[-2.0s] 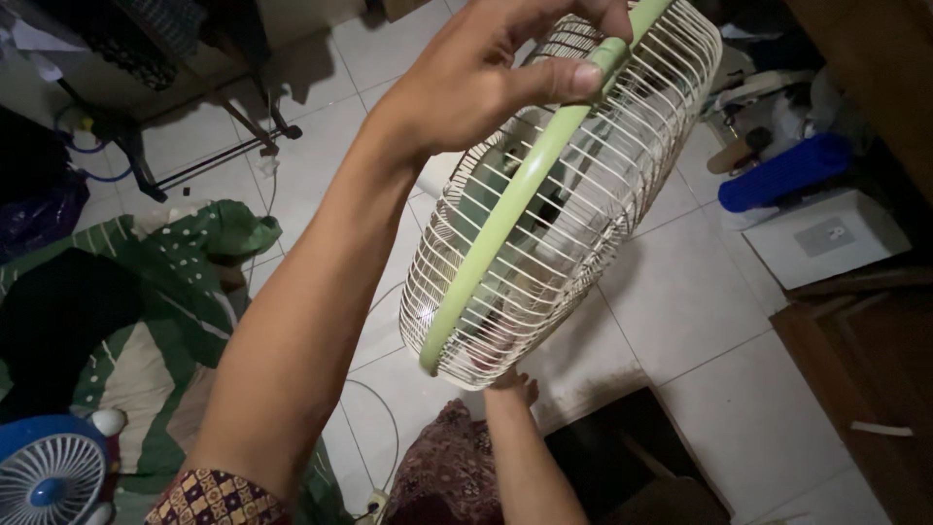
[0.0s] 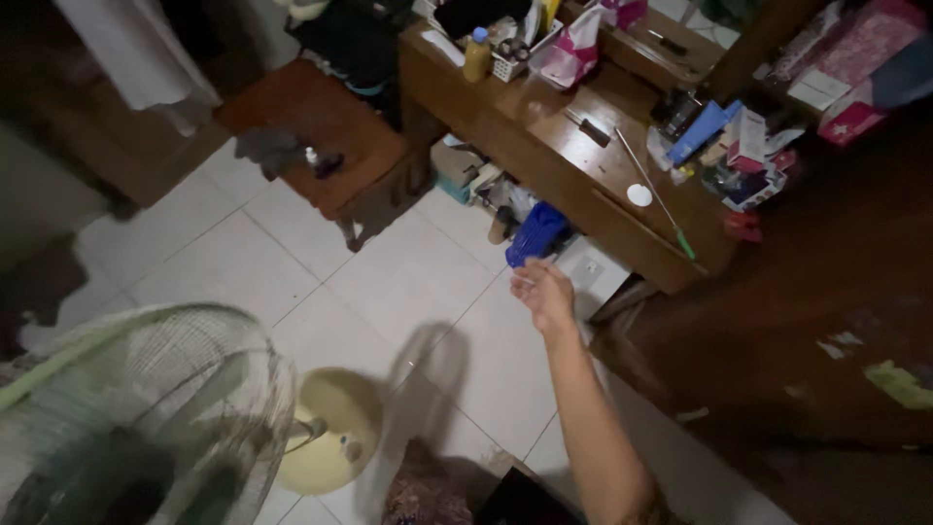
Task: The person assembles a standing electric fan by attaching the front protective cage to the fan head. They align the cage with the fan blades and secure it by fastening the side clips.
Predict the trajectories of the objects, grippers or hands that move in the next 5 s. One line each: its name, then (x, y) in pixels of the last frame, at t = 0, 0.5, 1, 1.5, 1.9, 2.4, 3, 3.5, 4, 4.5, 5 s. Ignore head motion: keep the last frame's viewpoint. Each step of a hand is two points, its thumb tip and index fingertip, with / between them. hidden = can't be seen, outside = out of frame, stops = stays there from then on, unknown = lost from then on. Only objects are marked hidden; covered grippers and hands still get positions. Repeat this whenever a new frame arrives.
white wire fan cage with green rim: hidden hidden hidden hidden (158, 423) (105, 463) (84, 493) (83, 488) (84, 474) stops
small metal screw: (602, 168) (602, 168) hidden hidden hidden hidden hidden hidden outside outside outside
right hand: (530, 266)/(529, 262) (587, 206)/(582, 194) (641, 181)/(640, 175) (623, 183)/(621, 180) (591, 167)/(588, 167) (210, 329)/(201, 324) (95, 412)/(76, 401) (100, 409)/(88, 400) (95, 409)/(76, 400) (106, 417)/(82, 408) (123, 413)/(98, 408)

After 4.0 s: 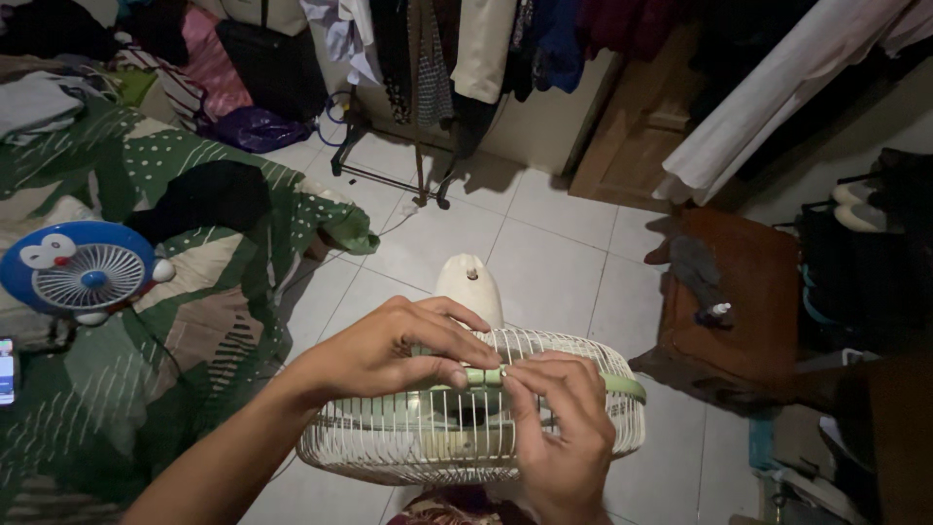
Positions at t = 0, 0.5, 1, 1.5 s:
right hand: (510, 381)/(513, 370) (507, 391)/(510, 377) (512, 397)/(512, 385) (512, 399)/(512, 392)

